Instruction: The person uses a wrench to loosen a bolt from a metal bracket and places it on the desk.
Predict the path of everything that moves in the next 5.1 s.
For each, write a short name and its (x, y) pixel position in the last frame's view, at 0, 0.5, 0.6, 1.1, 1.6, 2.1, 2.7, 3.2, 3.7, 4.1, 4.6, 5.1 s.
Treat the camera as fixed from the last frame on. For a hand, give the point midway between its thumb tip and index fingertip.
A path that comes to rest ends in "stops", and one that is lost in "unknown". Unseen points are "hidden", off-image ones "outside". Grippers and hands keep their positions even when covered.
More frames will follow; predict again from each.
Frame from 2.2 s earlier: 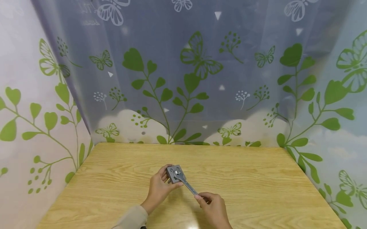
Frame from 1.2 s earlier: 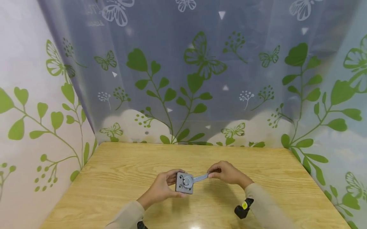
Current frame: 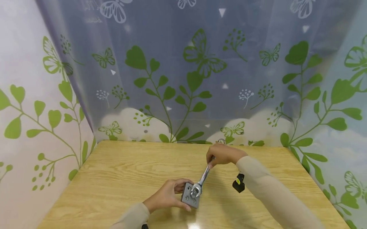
silver combination wrench: (209, 167) (220, 166) (217, 168) (202, 185) (196, 190) (194, 192) (201, 187) (205, 174) (202, 166) (203, 166) (224, 170) (237, 186)
gray square metal bracket: (191, 195) (180, 180) (179, 179) (177, 173) (174, 172) (176, 172) (178, 174) (184, 183) (189, 193) (189, 193) (180, 187) (177, 184)
small silver bolt: (194, 193) (181, 179) (180, 177) (179, 171) (177, 170) (178, 170) (180, 172) (186, 182) (192, 192) (191, 192) (182, 186) (179, 183)
left hand: (192, 191) (181, 177) (180, 175) (179, 169) (178, 168) (178, 169) (180, 171) (185, 179) (190, 188) (190, 188) (181, 183) (178, 180)
right hand: (207, 165) (217, 164) (216, 167) (201, 183) (195, 189) (193, 191) (200, 184) (204, 170) (200, 164) (201, 163) (222, 167) (234, 182)

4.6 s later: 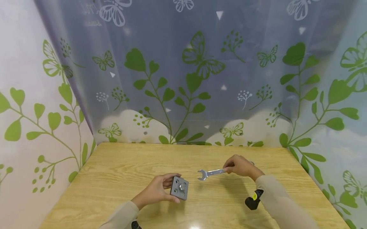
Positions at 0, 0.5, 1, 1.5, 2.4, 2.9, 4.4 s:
silver combination wrench: (224, 170) (236, 186) (240, 193) (240, 195) (244, 197) stops
gray square metal bracket: (179, 188) (177, 185) (177, 185) (178, 184) (183, 181) stops
small silver bolt: (182, 187) (179, 184) (179, 184) (180, 182) (185, 180) (188, 179) (189, 180)
left hand: (181, 184) (178, 181) (178, 182) (179, 180) (184, 177) (187, 177) (190, 177)
right hand: (221, 168) (234, 183) (237, 191) (238, 192) (203, 177) (188, 176) (189, 177)

